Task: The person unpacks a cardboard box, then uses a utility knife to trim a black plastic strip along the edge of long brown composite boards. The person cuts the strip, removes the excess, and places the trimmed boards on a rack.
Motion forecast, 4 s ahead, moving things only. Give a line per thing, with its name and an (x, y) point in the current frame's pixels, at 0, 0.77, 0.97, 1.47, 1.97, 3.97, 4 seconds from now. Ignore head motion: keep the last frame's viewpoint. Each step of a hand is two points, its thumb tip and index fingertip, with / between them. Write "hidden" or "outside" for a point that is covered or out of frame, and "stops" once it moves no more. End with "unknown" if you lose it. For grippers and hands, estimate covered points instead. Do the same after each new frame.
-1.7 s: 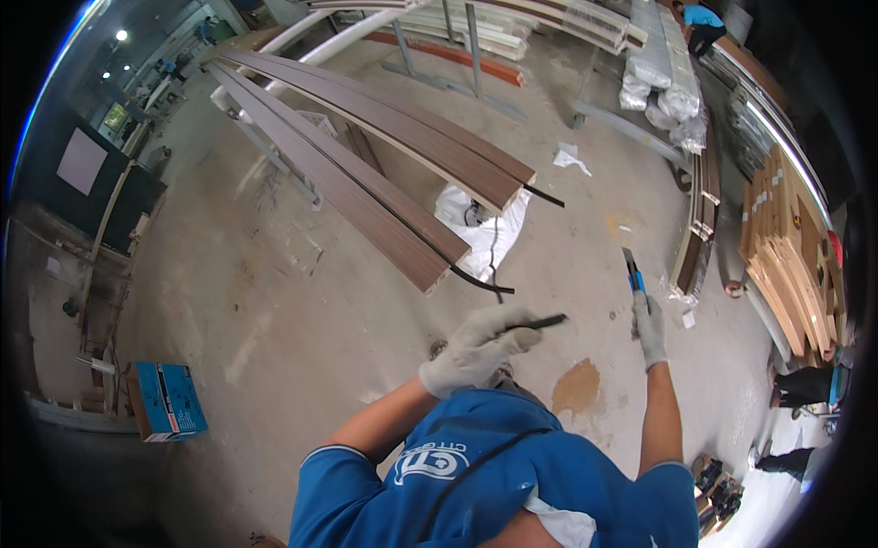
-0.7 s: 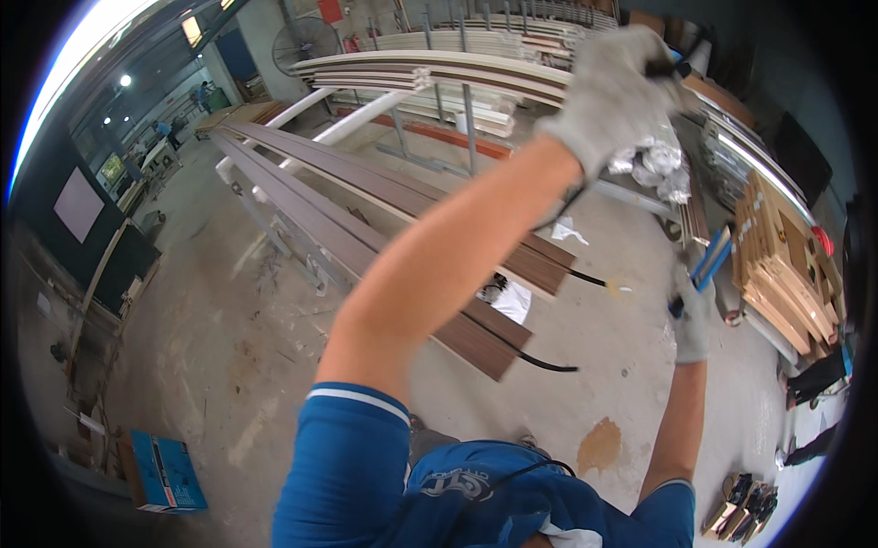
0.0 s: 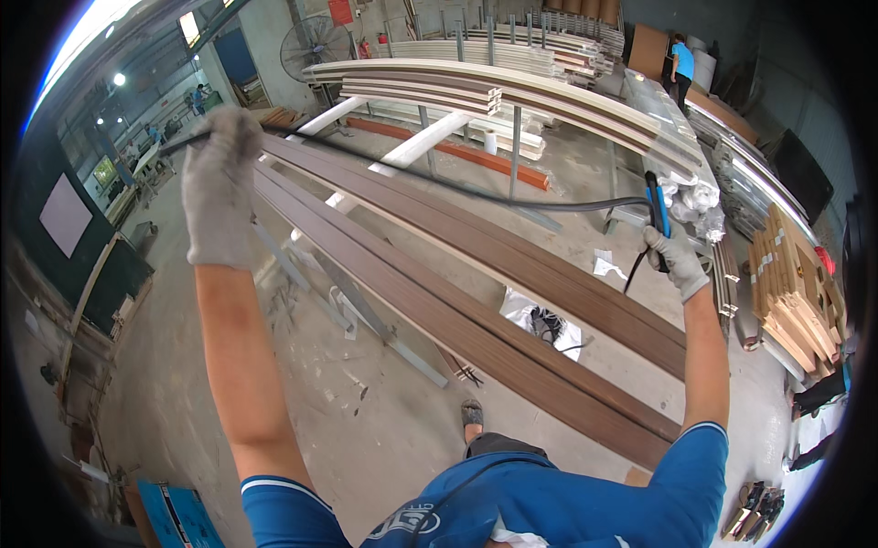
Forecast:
blue utility knife: (658, 210) (455, 61) (392, 88) (388, 79) (401, 120) (438, 128) (439, 127)
black plastic strip: (549, 207) (406, 51) (374, 97) (388, 104) (393, 132) (426, 144) (426, 145)
left hand: (225, 112)/(231, 109) (305, 128)/(305, 113) (280, 146)/(286, 146) (244, 331)/(247, 334) (288, 326)/(291, 330) (256, 288)/(258, 290) (256, 290)/(258, 292)
right hand: (647, 228)/(647, 229) (438, 69)/(449, 79) (381, 102)/(394, 103) (377, 90)/(385, 92) (397, 112)/(402, 115) (431, 132)/(447, 132) (432, 131)/(447, 131)

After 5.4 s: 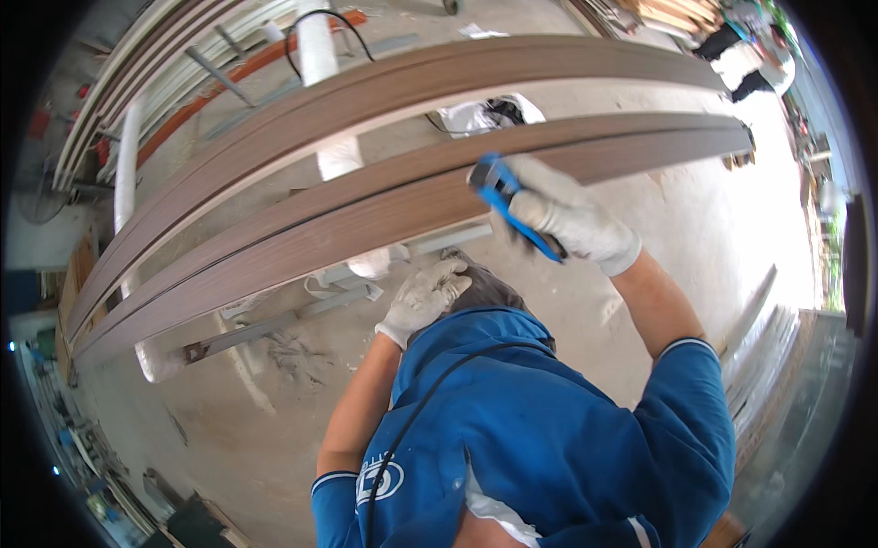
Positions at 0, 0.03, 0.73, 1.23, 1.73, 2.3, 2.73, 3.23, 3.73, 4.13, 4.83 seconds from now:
blue utility knife: (513, 205) (518, 222) (539, 295) (546, 322) (559, 325) (523, 319) (526, 324) (538, 329) (544, 316) (545, 312) (551, 320)
left hand: (473, 287)/(471, 276) (475, 293)/(471, 281) (490, 374)/(489, 366) (455, 328)/(461, 329) (492, 317)/(522, 324) (492, 305)/(501, 308) (494, 302)/(503, 305) (502, 301)/(512, 305) (511, 296)/(522, 301) (521, 291)/(532, 296) (519, 293)/(527, 300)
right hand: (523, 205)/(488, 187) (521, 219)/(496, 205) (523, 332)/(519, 329) (514, 318)/(502, 310) (533, 314)/(530, 326) (516, 327)/(517, 324) (523, 336)/(525, 319) (532, 344)/(529, 325) (539, 325)/(543, 322) (548, 326)/(547, 312) (551, 333)/(552, 319)

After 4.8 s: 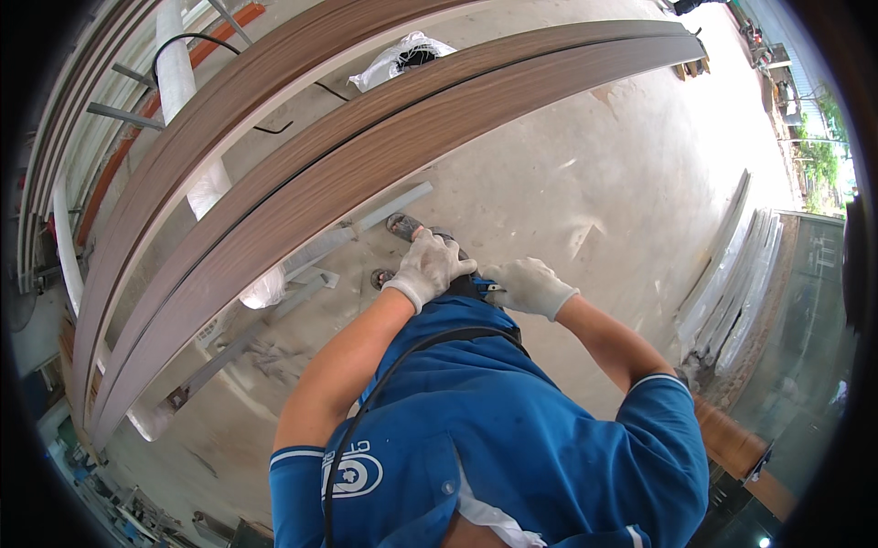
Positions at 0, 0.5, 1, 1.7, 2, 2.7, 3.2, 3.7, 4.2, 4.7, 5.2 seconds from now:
left hand: (449, 262)/(462, 266) (442, 270)/(459, 271) (441, 281)/(453, 284) (437, 272)/(444, 247) (412, 260)/(410, 240) (416, 316)/(418, 286) (565, 399)/(573, 362) (694, 436)/(701, 429) outside outside outside
right hand: (492, 301)/(492, 283) (489, 301)/(493, 285) (474, 309)/(479, 294) (497, 296)/(492, 287) (514, 253)/(511, 249) (535, 220)/(511, 218) (591, 217)/(583, 214) (678, 229)/(659, 224) (634, 250)/(611, 245) (524, 236)/(490, 229) (294, 371)/(282, 359)

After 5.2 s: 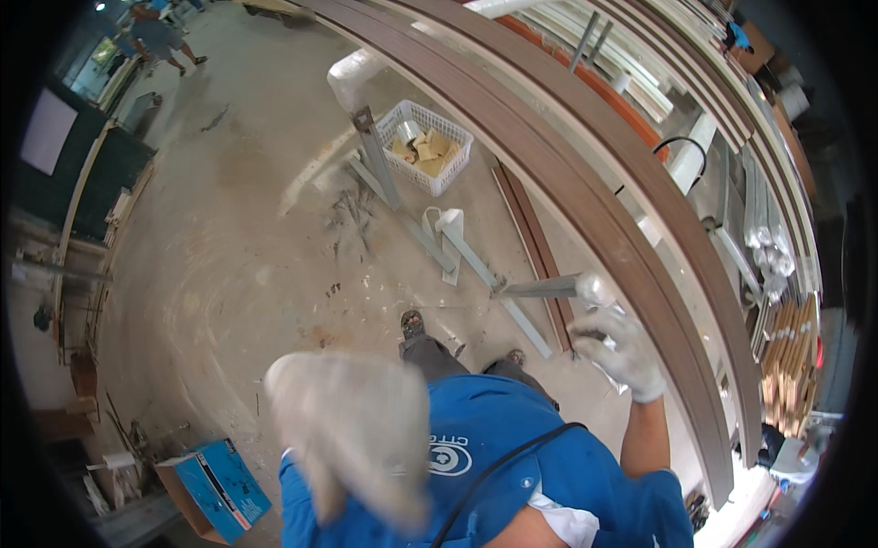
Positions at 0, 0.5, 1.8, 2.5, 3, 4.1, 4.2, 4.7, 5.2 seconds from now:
short brown composite board: (532, 240) (532, 240) (528, 238) (529, 220) (489, 231) (416, 64) (463, 47) (572, 10) (550, 15)
left hand: (365, 459)/(396, 450) (427, 319)/(427, 322) (462, 324)/(466, 329) (461, 344)/(463, 345) (421, 326)/(424, 328) (416, 108)/(452, 100) (467, 67)/(493, 66) (566, 2)/(572, 16) outside
right hand: (580, 348)/(579, 332) (481, 271)/(496, 262) (533, 268)/(549, 261) (556, 257)/(564, 242) (536, 243)/(532, 231) (466, 107)/(479, 77) (519, 86)/(529, 50) (598, 64)/(601, 17) (586, 85)/(595, 40)

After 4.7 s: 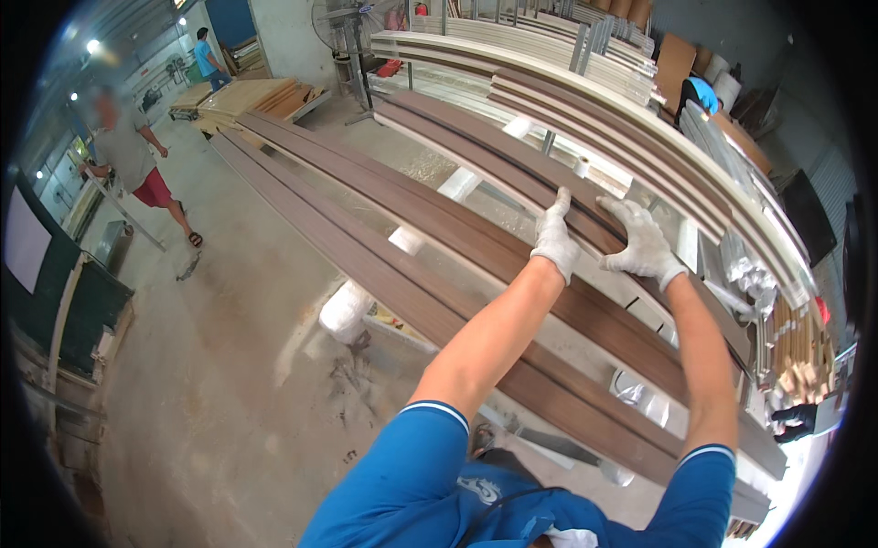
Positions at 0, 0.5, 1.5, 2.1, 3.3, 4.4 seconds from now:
long brown composite board: (466, 336) (466, 336) (505, 323) (521, 298) stops
short brown composite board: (576, 205) (546, 203) (577, 225) stops
short brown composite board: (493, 382) (493, 382) (493, 382) (493, 382) (543, 387) (516, 364)
left hand: (565, 188)/(567, 195) (416, 231)/(417, 215) (343, 204)/(354, 209) (364, 311)/(341, 279) (443, 432)/(435, 414) (420, 425)/(403, 406)
right hand: (605, 266)/(603, 201) (587, 274)/(591, 216) (591, 398)/(607, 367) (520, 418)/(534, 402) (529, 389)/(547, 366) (536, 394)/(534, 357)

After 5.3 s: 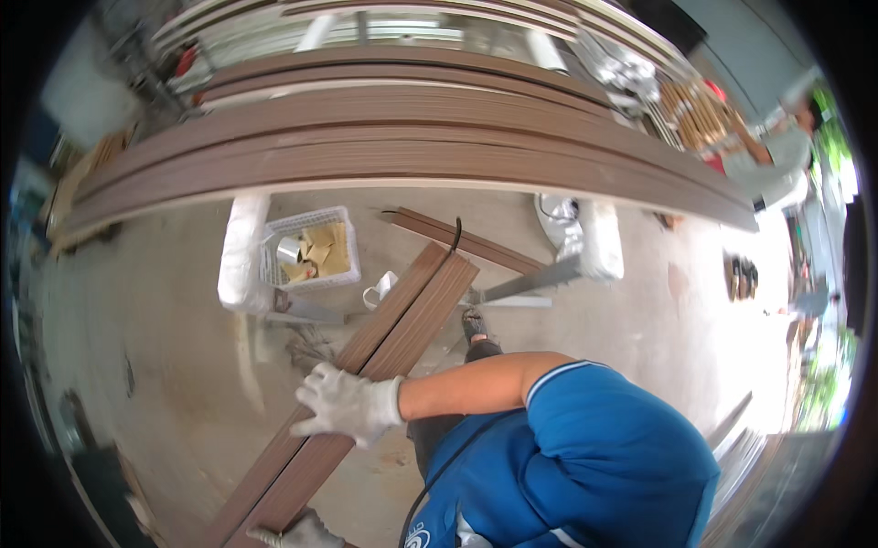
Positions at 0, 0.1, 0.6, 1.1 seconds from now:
short brown composite board: (343, 390) (364, 382) (384, 237) (394, 225)
left hand: (247, 519)/(249, 490) (228, 521)/(217, 492) (279, 246)/(290, 238) (355, 270)/(351, 278)
right hand: (364, 436)/(302, 423) (355, 454)/(294, 439) (495, 283)/(458, 221) (529, 229)/(512, 171)

